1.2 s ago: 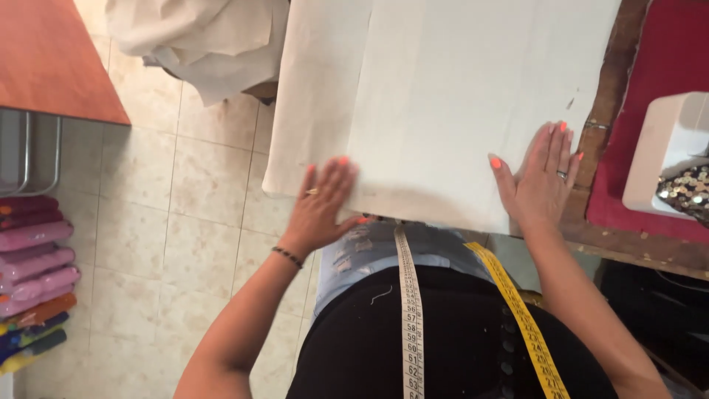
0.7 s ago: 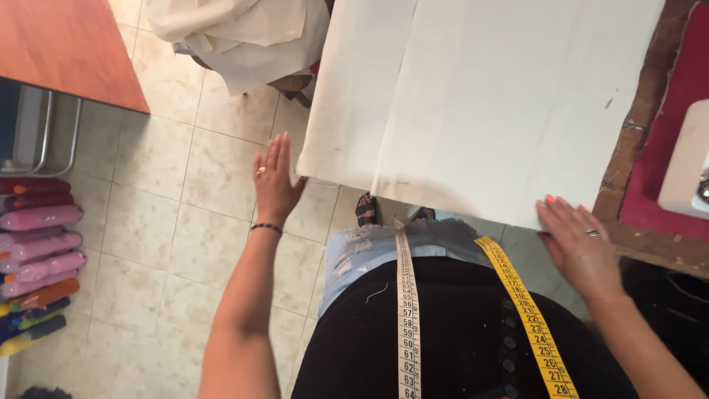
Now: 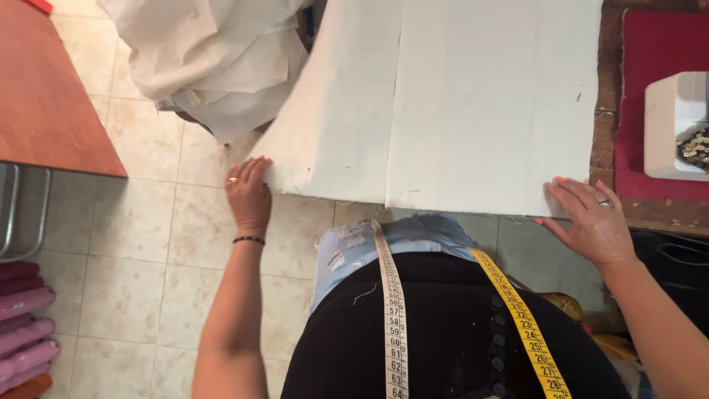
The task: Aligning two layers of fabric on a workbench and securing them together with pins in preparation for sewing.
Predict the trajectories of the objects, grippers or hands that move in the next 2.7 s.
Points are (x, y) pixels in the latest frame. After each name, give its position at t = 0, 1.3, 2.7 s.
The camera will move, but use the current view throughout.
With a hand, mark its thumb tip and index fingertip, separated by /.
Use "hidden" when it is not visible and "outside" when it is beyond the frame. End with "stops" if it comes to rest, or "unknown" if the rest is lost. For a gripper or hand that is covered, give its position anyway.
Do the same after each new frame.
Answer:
pinned cream fabric panel: (443, 94) (418, 68) outside
left hand: (257, 183)/(271, 163) (198, 95)/(224, 98) outside
right hand: (545, 220)/(548, 187) (543, 220)/(539, 199) outside

